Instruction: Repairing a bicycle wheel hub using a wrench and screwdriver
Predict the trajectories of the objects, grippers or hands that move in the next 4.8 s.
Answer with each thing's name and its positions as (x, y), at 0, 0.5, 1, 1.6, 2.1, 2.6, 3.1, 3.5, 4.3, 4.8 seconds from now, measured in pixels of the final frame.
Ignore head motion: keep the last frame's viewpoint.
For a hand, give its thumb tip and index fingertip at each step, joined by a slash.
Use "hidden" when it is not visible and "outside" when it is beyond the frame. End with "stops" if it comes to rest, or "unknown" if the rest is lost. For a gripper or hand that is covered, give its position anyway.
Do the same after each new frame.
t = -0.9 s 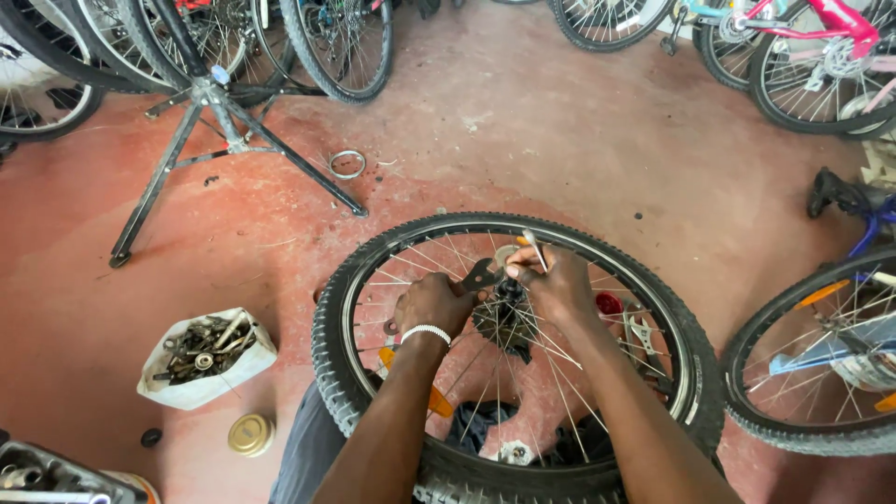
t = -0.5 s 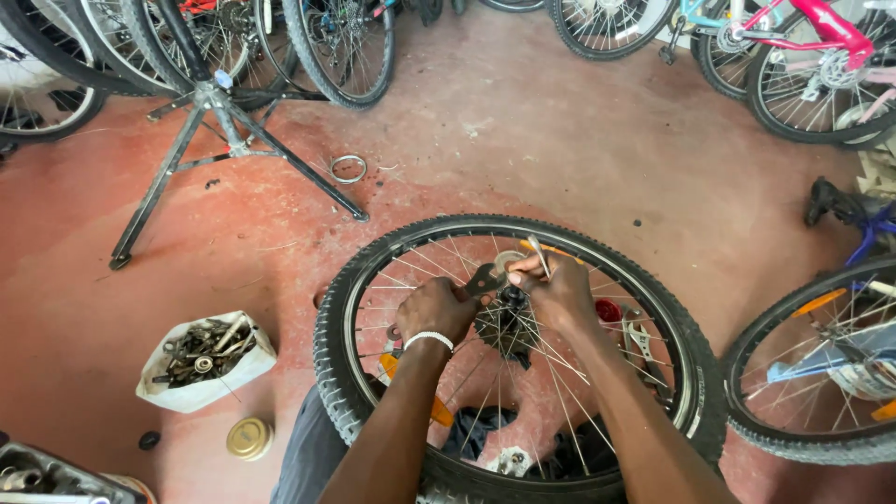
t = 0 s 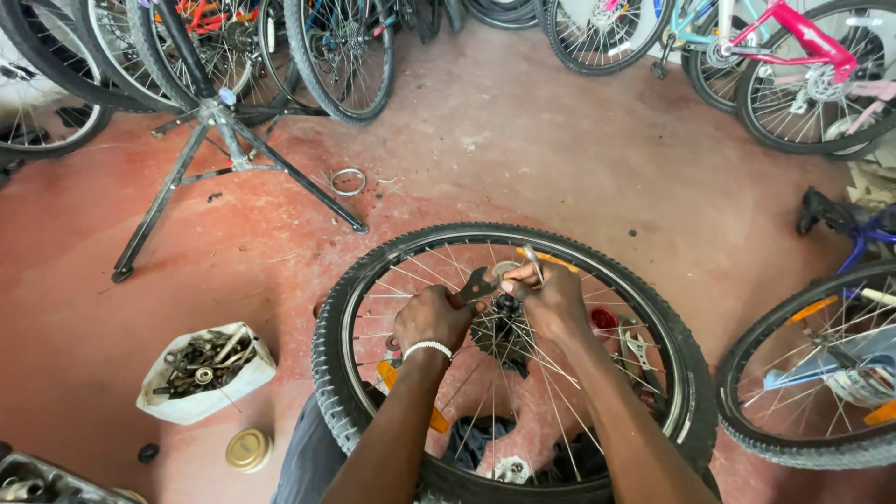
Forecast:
flat dark cone wrench: (468, 291) (466, 289) (469, 292) (474, 296) (476, 288) (476, 295) (488, 306) (499, 305) (489, 306) (489, 305)
silver combination wrench: (536, 267) (523, 265) (531, 266) (534, 267) (542, 265) (542, 263) (542, 264) (538, 265) (585, 273) (526, 338)
left hand: (474, 309)/(461, 313) (472, 305)/(460, 308) (478, 305)/(465, 311) (486, 308)/(471, 315) (482, 302)/(468, 309) (469, 312)/(471, 309) (465, 317)/(472, 325) (496, 332)/(485, 328) (493, 320)/(479, 320) (480, 315)/(471, 304)
right hand: (505, 287)/(506, 278) (506, 280)/(513, 277) (501, 282)/(508, 277) (505, 280)/(513, 285) (508, 277)/(513, 281) (504, 276)/(507, 274) (507, 278)/(511, 276) (505, 280)/(508, 280) (606, 233)/(583, 232) (520, 292)/(508, 309)

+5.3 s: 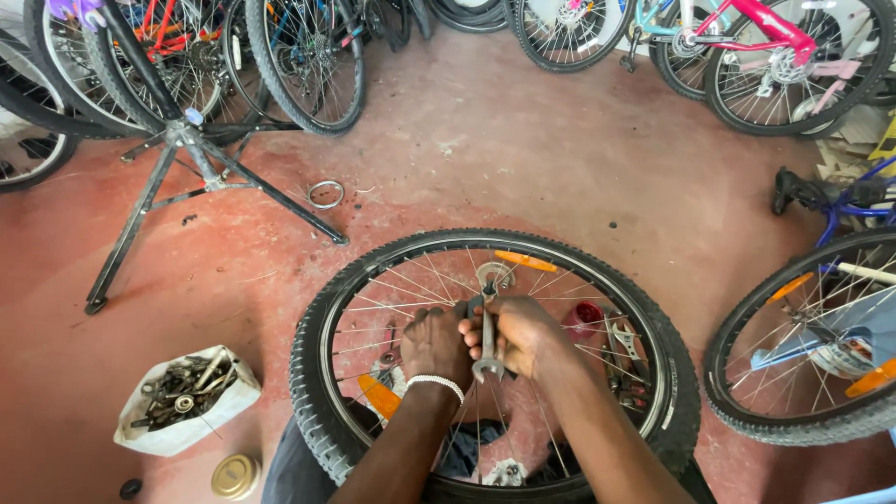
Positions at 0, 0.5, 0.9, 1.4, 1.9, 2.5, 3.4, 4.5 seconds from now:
flat dark cone wrench: (463, 312) (469, 318) (468, 319) (425, 336) (430, 339) (434, 342) (425, 353) (425, 353)
silver combination wrench: (489, 333) (499, 341) (557, 312) (537, 300) (542, 300) (543, 297) (525, 274) (655, 314)
left hand: (461, 340)/(466, 326) (462, 335)/(458, 324) (479, 323)/(469, 307) (466, 330)/(474, 305) (497, 343)/(474, 312) (492, 358)/(470, 308) (479, 344)/(473, 307) (492, 347)/(477, 314)
right hand: (492, 299)/(478, 309) (495, 330)/(484, 335) (558, 308)/(554, 320) (539, 308)/(532, 296) (534, 309)/(531, 301) (525, 313)/(531, 304) (538, 286)/(515, 284) (650, 309)/(667, 327)

